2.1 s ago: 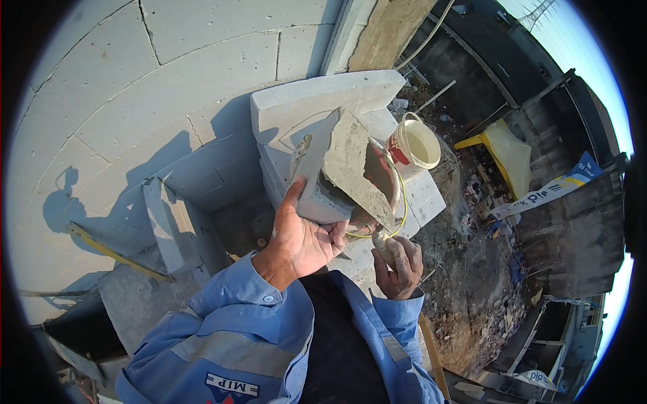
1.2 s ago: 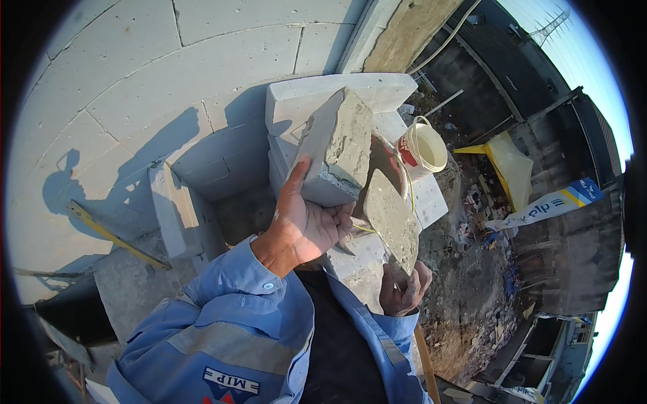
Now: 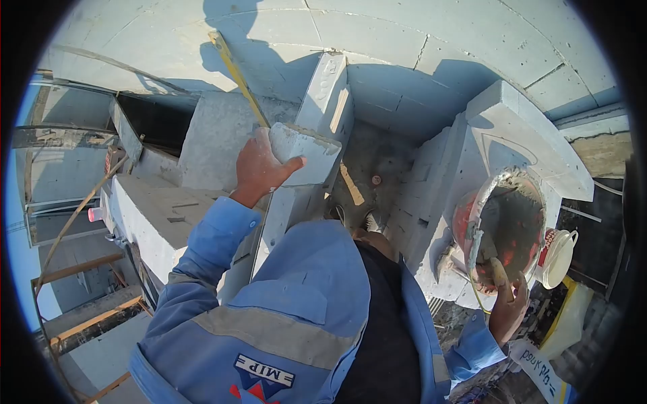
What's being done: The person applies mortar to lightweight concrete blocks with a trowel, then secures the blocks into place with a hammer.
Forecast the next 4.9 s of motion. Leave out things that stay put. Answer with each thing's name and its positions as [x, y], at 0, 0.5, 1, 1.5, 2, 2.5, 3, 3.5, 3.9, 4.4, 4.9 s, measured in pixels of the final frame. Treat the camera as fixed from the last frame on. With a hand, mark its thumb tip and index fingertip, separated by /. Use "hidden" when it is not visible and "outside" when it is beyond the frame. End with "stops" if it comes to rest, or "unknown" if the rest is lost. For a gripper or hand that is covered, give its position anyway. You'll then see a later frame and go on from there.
small lightweight concrete block: [304, 155] [302, 166] [306, 165] [305, 165] [303, 166] [304, 165] [303, 164] [299, 168] [297, 166] [296, 166] [291, 165]
metal claw hammer: [445, 265] [445, 265] [445, 265] [445, 265] [445, 265] [445, 265] [445, 265] [445, 265] [445, 265] [445, 267] [392, 205]
left hand: [301, 160]/[269, 137] [302, 172]/[273, 153] [305, 169]/[279, 152] [305, 171]/[282, 156] [305, 172]/[282, 156] [307, 171]/[282, 157] [310, 169]/[283, 154] [292, 163]/[281, 160] [283, 174]/[282, 172] [282, 178]/[282, 178] [280, 178]/[278, 179]
right hand: [505, 281]/[519, 275] [514, 280]/[525, 273] [519, 278]/[527, 270] [519, 276]/[527, 270] [518, 275]/[526, 269] [517, 274]/[525, 268] [517, 271]/[526, 267] [522, 301]/[524, 288] [455, 287]/[467, 269] [456, 279]/[461, 270] [393, 225]/[395, 233]

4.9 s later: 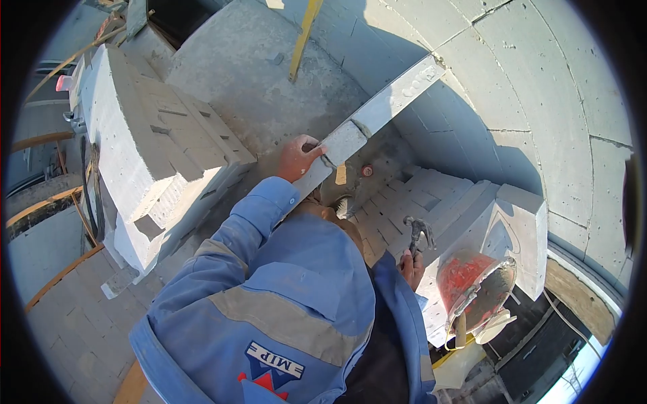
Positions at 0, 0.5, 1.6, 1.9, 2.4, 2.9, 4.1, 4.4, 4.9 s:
small lightweight concrete block: [344, 141] [338, 141] [331, 137] [328, 138] [321, 139] [321, 137] [336, 140] stops
metal claw hammer: [417, 234] [371, 173] [356, 142] [335, 115] [308, 121] [310, 118] [361, 152] [347, 150] [349, 146]
right hand: [408, 251]/[403, 256] [375, 169]/[364, 171] [358, 161]/[363, 158] [340, 130]/[346, 129] [322, 121]/[328, 119] [326, 117]/[331, 115] [358, 174]/[363, 172] [352, 173]/[357, 168] [350, 166]/[356, 170]

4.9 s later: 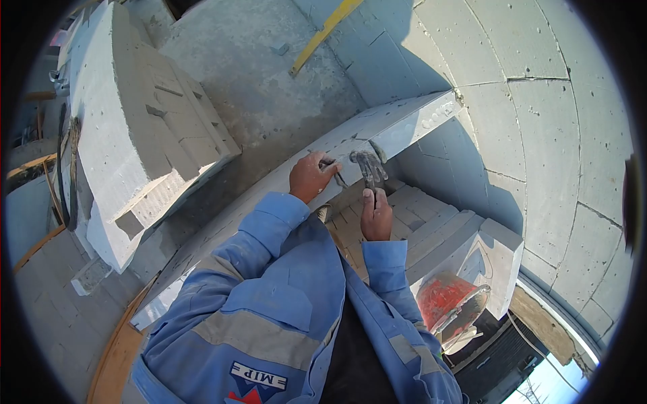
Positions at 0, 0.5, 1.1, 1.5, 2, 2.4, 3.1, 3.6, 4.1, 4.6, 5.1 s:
small lightweight concrete block: [351, 161] [338, 161] [335, 163] [352, 158] stops
metal claw hammer: [370, 172] [322, 133] [318, 133] [405, 160] [415, 198] [366, 177] [399, 183] [386, 178] [365, 182] [361, 184] [382, 174]
left hand: [342, 169]/[328, 165] [341, 170]/[312, 160] [341, 170]/[311, 160] [342, 168]/[314, 159] [340, 167]/[315, 154] [340, 165]/[317, 146] [341, 167]/[319, 147] [340, 166]/[319, 146] [340, 168]/[316, 150] stops
right hand: [367, 192]/[370, 194] [340, 137]/[345, 135] [334, 138]/[338, 136] [396, 178]/[401, 169] [405, 219]/[393, 211] [366, 195]/[361, 200] [386, 196]/[373, 200] [385, 202]/[374, 209] [363, 199]/[362, 200] [360, 199]/[359, 203] [377, 190]/[373, 193]

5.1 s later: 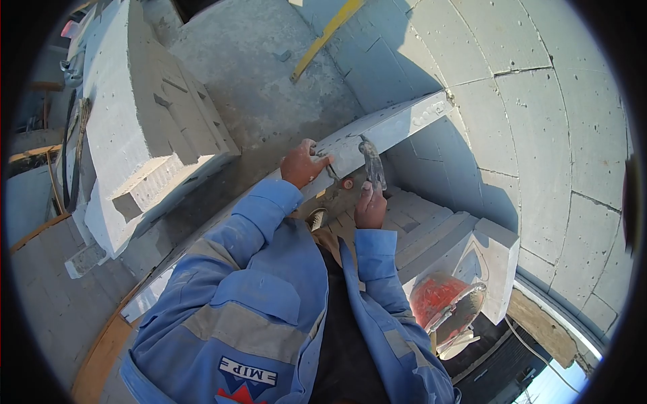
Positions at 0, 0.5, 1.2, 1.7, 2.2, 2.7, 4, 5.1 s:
metal claw hammer: [372, 166] [386, 181] [370, 174] [365, 172] [367, 181] [382, 176] [319, 124] [352, 181]
left hand: [333, 160]/[312, 145] [331, 160]/[312, 148] [332, 161]/[313, 148] [332, 161]/[314, 149] [333, 161]/[312, 148] [332, 161]/[296, 136] [343, 196]/[343, 175] [330, 158]/[317, 139]
right hand: [367, 180]/[363, 185] [376, 196]/[365, 198] [362, 189]/[357, 200] [360, 188]/[356, 196] [364, 197]/[356, 209] [374, 193]/[363, 204] [326, 129]/[339, 129] [354, 198]/[352, 195]

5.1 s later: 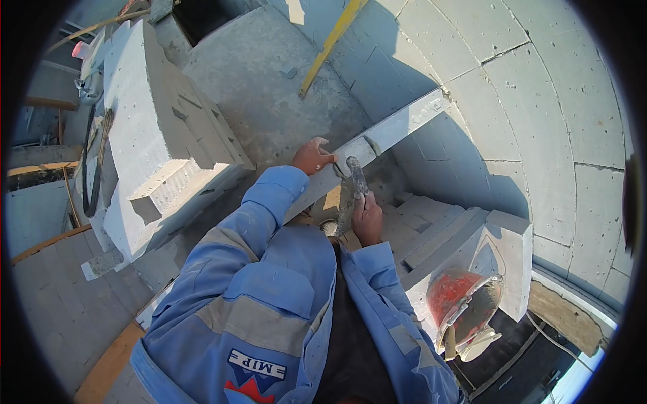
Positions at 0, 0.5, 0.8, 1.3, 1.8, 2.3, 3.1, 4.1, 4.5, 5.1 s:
metal claw hammer: [358, 178] [368, 169] [367, 163] [368, 163] [374, 158] [370, 190] [371, 188] [380, 174] [371, 160] [373, 173]
left hand: [337, 158]/[323, 143] [335, 159]/[323, 142] [337, 157]/[327, 141] [338, 159]/[330, 140] [342, 159]/[332, 139] [340, 158]/[331, 136] [342, 159]/[334, 134] stops
right hand: [360, 193]/[358, 191] [367, 184]/[365, 189] [368, 177]/[368, 179] [366, 176]/[363, 183] [373, 170]/[369, 179] [379, 188]/[368, 188] [378, 184]/[366, 186] [377, 179]/[377, 181] [367, 169]/[371, 169] [367, 182]/[371, 185]

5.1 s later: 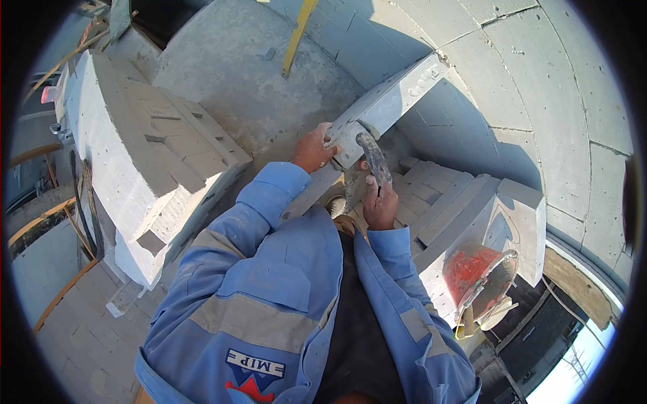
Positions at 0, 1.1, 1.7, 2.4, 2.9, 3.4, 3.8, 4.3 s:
wooden-handled mortar trowel: [468, 317] [468, 317] [468, 317] [468, 317] [468, 312] [506, 319] [419, 231] [360, 170]
metal claw hammer: [374, 162] [366, 174] [426, 262] [426, 306] [429, 294] [429, 294] hidden hidden
left hand: [338, 150]/[328, 124] [331, 132]/[324, 129] [331, 151]/[316, 135] [311, 225]/[304, 200] [305, 228]/[297, 206] [298, 229]/[296, 212] [302, 227]/[302, 207] [299, 222]/[303, 207]
right hand: [369, 177]/[374, 177] [364, 189]/[368, 192] [417, 275]/[415, 282] [434, 314]/[432, 313] [469, 314]/[478, 306] [503, 329]/[501, 332] [419, 263]/[421, 253] [376, 192]/[383, 179]

